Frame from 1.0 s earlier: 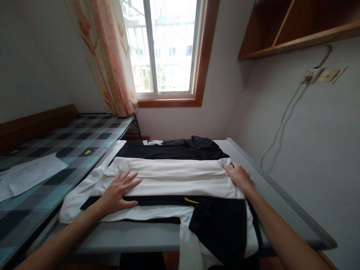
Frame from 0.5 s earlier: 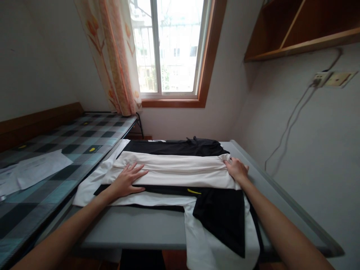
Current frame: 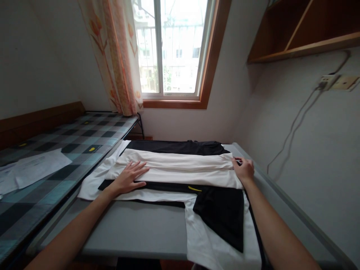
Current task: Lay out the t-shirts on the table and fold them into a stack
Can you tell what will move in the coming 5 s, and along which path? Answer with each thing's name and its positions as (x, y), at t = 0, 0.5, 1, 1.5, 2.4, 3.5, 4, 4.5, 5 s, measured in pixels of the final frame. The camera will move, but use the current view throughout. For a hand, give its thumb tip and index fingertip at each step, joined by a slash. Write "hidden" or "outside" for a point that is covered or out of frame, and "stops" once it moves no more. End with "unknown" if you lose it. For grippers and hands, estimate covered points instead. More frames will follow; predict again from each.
left hand: (145, 183)/(150, 169) (148, 163)/(152, 159) (163, 163)/(160, 155) (131, 154)/(132, 151) (126, 157)/(130, 152) unknown
right hand: (233, 159)/(235, 159) (194, 164)/(193, 158) (193, 166)/(194, 157) (216, 161)/(219, 155) (219, 160)/(220, 156) (219, 159)/(221, 155) (218, 160)/(219, 157) stops

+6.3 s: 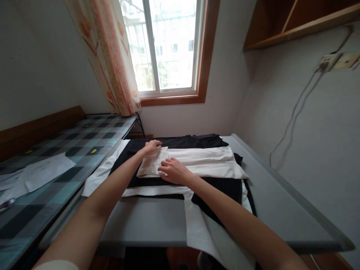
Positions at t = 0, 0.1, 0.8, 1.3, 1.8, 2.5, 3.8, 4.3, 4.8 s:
left hand: (161, 148)/(162, 146) (161, 149)/(162, 147) (167, 149)/(168, 150) (171, 146)/(171, 147) (171, 150)/(170, 153) (172, 158)/(170, 149) (172, 155)/(173, 152) (170, 151)/(167, 148) (180, 162)/(178, 152)
right hand: (161, 175)/(161, 173) (159, 173)/(161, 173) (166, 177)/(166, 177) (169, 177)/(169, 177) (165, 178)/(169, 177) (188, 157)/(190, 152) stops

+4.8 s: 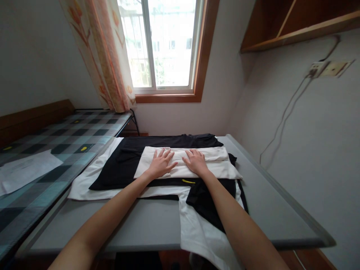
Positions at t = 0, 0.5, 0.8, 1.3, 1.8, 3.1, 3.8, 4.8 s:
cream white t-shirt: (180, 162) (181, 163) (182, 162) (182, 162) (183, 162) (170, 157) (176, 163) (175, 162)
left hand: (175, 162)/(174, 152) (175, 164)/(174, 153) (175, 163)/(175, 153) (175, 163)/(175, 154) (175, 163)/(175, 154) (180, 175)/(184, 175) (174, 161)/(170, 161) (171, 160)/(168, 163)
right hand: (183, 157)/(185, 152) (202, 156)/(205, 150) (222, 154)/(227, 154) (220, 156)/(226, 158) (222, 153)/(222, 153) (182, 148)/(183, 148) (188, 140)/(188, 140) (198, 153)/(198, 152)

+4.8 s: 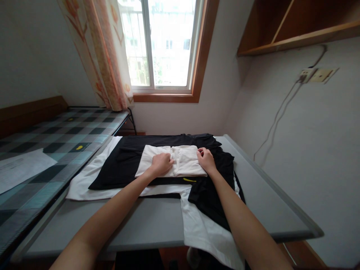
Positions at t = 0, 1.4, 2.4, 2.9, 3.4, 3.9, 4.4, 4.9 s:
cream white t-shirt: (175, 161) (171, 156) (191, 160) (181, 158) (178, 162) (176, 163) (179, 163) (179, 163)
left hand: (172, 159)/(169, 162) (183, 172)/(180, 171) (176, 161)/(178, 157) (166, 140)/(171, 146) (168, 157)/(170, 146) (166, 156)/(170, 149) (165, 155)/(169, 148) (165, 150)/(166, 144)
right hand: (198, 152)/(197, 151) (186, 141)/(186, 141) (211, 152)/(214, 150) (196, 135)/(191, 135) (181, 154)/(181, 150) (177, 160)/(178, 153) (198, 150)/(192, 152) (194, 151)/(193, 156)

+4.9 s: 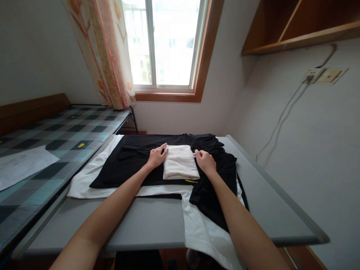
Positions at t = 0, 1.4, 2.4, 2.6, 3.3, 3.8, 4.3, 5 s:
cream white t-shirt: (181, 163) (187, 154) (188, 158) (186, 157) (192, 151) (244, 122) (237, 145) (238, 144)
left hand: (167, 150)/(167, 144) (175, 157)/(179, 151) (171, 153)/(173, 146) (157, 148)/(154, 143) (152, 149)/(148, 143) stops
right hand: (196, 151)/(195, 157) (180, 163)/(183, 151) (197, 158)/(202, 154) (197, 154)/(199, 153) (203, 154)/(202, 145) (247, 129)/(251, 121) (241, 153)/(241, 151) (229, 152)/(228, 145)

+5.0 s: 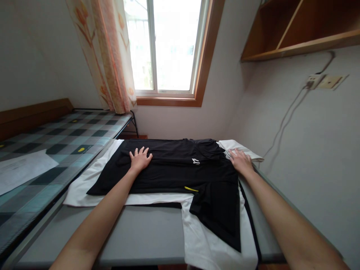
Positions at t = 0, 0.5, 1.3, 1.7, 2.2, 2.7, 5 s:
right hand: (231, 158)/(229, 151) (228, 151)/(226, 148) (197, 162)/(200, 156) (196, 157)/(198, 151) (199, 156)/(200, 152) (204, 153)/(205, 149) (195, 139)/(196, 141)

